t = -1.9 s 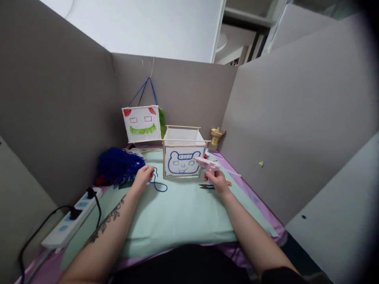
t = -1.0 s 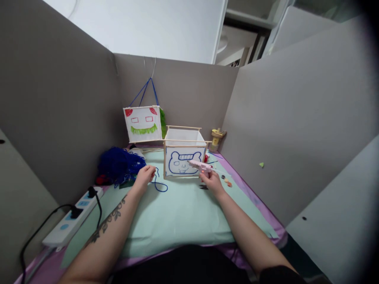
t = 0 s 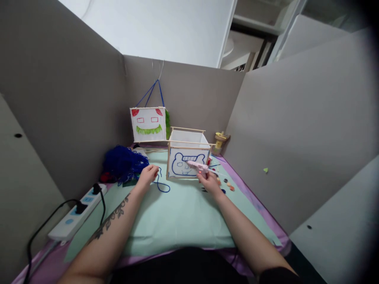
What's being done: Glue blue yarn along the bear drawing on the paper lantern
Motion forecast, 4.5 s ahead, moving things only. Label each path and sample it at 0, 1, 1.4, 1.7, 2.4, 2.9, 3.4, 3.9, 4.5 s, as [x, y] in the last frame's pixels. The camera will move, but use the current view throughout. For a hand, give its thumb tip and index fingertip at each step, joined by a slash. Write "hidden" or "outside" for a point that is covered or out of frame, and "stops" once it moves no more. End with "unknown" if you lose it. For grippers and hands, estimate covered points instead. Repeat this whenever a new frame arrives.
pink hot glue gun: [200, 166] [200, 166] [205, 167] [198, 168] [200, 166] [200, 167] [200, 166] [202, 166] [209, 167]
right hand: [198, 174]/[198, 175] [198, 173]/[198, 173] [202, 175]/[202, 177] [196, 175]/[196, 178] [197, 173]/[198, 175] [198, 175]/[198, 177] [197, 173]/[198, 176] [200, 175]/[200, 175] [206, 174]/[206, 176]

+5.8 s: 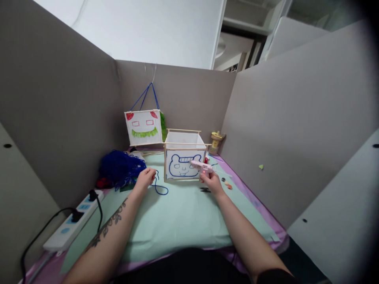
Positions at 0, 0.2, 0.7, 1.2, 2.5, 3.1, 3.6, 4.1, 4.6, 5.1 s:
pink hot glue gun: [204, 167] [203, 167] [204, 167] [208, 167] [215, 165] [198, 164] [194, 168] stops
right hand: [201, 174]/[201, 175] [200, 174]/[201, 174] [202, 174]/[202, 175] [205, 174]/[206, 174] [209, 171]/[208, 172] [189, 168]/[189, 170] [189, 174]/[189, 176] [188, 173]/[188, 174] [187, 174]/[187, 173] [188, 176]/[187, 173]

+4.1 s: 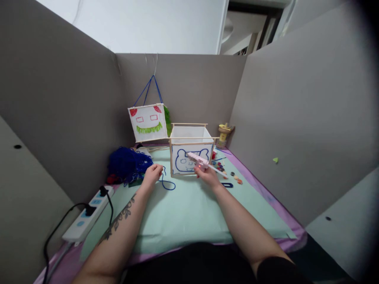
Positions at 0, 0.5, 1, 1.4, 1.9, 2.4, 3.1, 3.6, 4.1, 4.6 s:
pink hot glue gun: [200, 161] [199, 162] [200, 163] [199, 164] [199, 162] [207, 161] [202, 162] stops

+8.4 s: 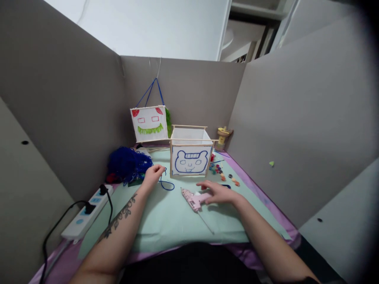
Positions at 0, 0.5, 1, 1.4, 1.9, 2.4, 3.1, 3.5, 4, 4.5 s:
small black thread snips: [225, 186] [215, 190] [206, 174] [187, 178] [183, 177] [194, 178] [182, 174] [181, 176] [191, 164] [193, 160]
blue yarn strand: [163, 181] [166, 183] [167, 182] [168, 182] [167, 183] [170, 188] [169, 185] stops
short snippet of blue yarn: hidden hidden hidden hidden [174, 187] [174, 187] [176, 171] [177, 172] [187, 160] [188, 157]
left hand: [164, 169]/[163, 173] [170, 173]/[169, 177] [170, 172]/[169, 176] [171, 172]/[169, 177] [168, 176]/[167, 180] [171, 187]/[171, 188] [177, 172]/[173, 173] [177, 173]/[174, 174] [176, 171]/[173, 173] [175, 171]/[172, 173]
right hand: [206, 200]/[198, 185] [217, 190]/[216, 189] [206, 178]/[206, 176] [184, 182]/[183, 177] [184, 179]/[184, 178] [192, 182]/[192, 179] [182, 179]/[182, 178] [182, 179]/[182, 178] [191, 167]/[192, 168] [193, 161]/[194, 163]

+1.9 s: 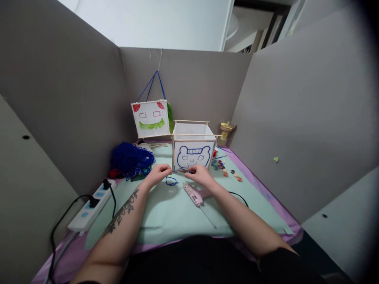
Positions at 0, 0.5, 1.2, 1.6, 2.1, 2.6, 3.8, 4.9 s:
small black thread snips: [186, 172] [197, 173] [184, 170] [184, 171] [194, 159] [195, 155] stops
short snippet of blue yarn: [176, 182] [176, 182] [178, 166] [179, 167] [189, 155] stops
left hand: [171, 171]/[169, 175] [173, 182]/[173, 183] [179, 167]/[176, 168] [180, 168]/[176, 170] [178, 166]/[176, 169] [177, 166]/[175, 169] [176, 166]/[174, 168] [181, 168]/[180, 170]
right hand: [186, 174]/[187, 173] [194, 178]/[194, 174] [185, 174]/[184, 173] [184, 174]/[185, 173] [193, 163]/[194, 164] [195, 156]/[197, 159] stops

